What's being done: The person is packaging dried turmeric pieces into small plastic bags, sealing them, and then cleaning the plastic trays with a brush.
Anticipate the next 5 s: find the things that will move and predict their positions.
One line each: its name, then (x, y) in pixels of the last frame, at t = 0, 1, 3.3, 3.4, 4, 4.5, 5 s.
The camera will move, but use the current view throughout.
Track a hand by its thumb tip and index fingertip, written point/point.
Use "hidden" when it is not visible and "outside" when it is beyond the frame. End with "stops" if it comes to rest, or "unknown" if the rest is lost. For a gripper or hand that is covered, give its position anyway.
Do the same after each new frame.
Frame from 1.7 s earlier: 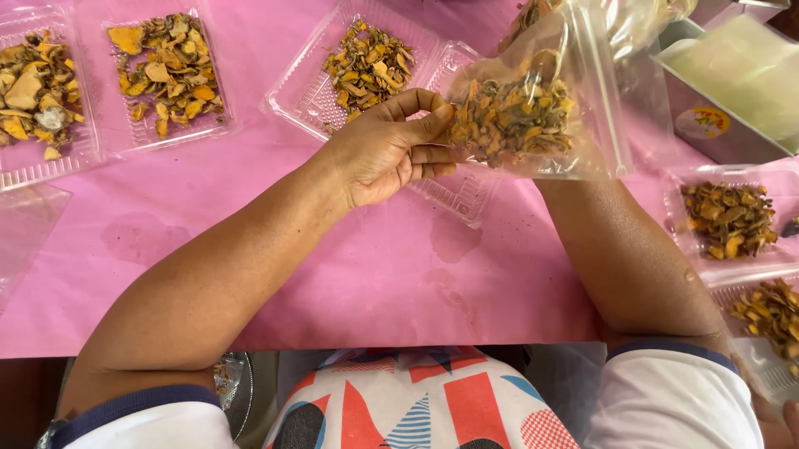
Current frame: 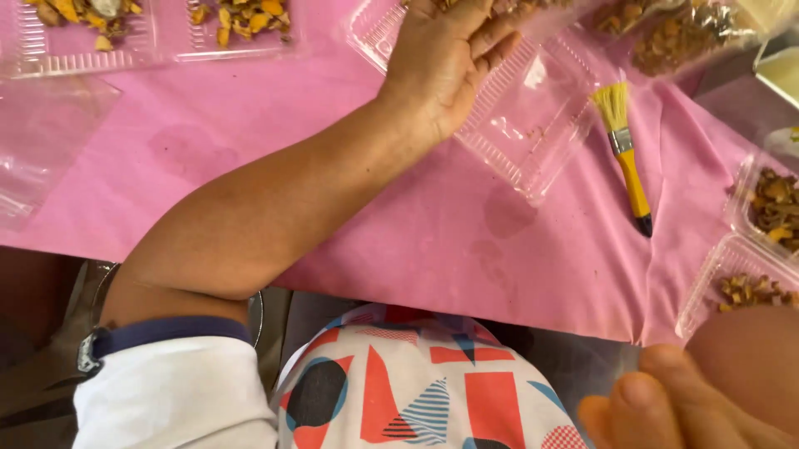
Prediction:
clear zip bag of dried turmeric: (534, 7) (782, 103) (743, 56) stops
clear plastic clamshell tray with turmeric pieces: (489, 94) (505, 62) (486, 63) (487, 61) (523, 88) (555, 114) (546, 108)
yellow-handled paintbrush: (624, 155) (624, 155) (636, 137) (633, 137) (728, 88) (797, 43) (561, 34)
left hand: outside (528, 204)/(536, 200) (347, 29)/(366, 28) (347, 30)/(365, 30) (398, 93)/(394, 33) (438, 97)/(433, 47) (445, 103)/(460, 77)
right hand: (622, 377)/(613, 396) outside/(798, 127) (630, 172)/(632, 138) (628, 167)/(631, 136) (741, 99)/(792, 39) outside (534, 36)/(547, 19)

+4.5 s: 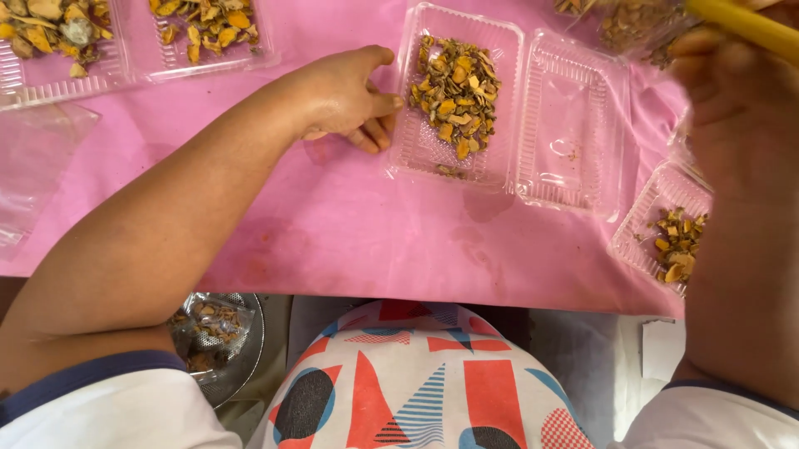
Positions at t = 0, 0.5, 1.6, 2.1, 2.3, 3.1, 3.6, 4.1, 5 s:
yellow-handled paintbrush: (737, 19) (500, 25) (510, 22) outside (459, 20) (475, 23) (482, 16) (462, 20) (488, 32)
left hand: (400, 108)/(391, 59) (409, 112)/(422, 85) (404, 107)/(418, 76) (404, 109)/(418, 76) (402, 112)/(417, 78) (402, 110)/(415, 68) (404, 109)/(417, 66) (403, 108)/(417, 62) (403, 107)/(413, 61)
right hand: (768, 56)/(750, 12) (483, 40)/(493, 22) (485, 33)/(491, 32) (460, 5)/(465, 13) (444, 33)/(448, 32) (466, 45)/(468, 31) (475, 32)/(476, 24) (457, 29)/(456, 28) (473, 56)/(465, 45)

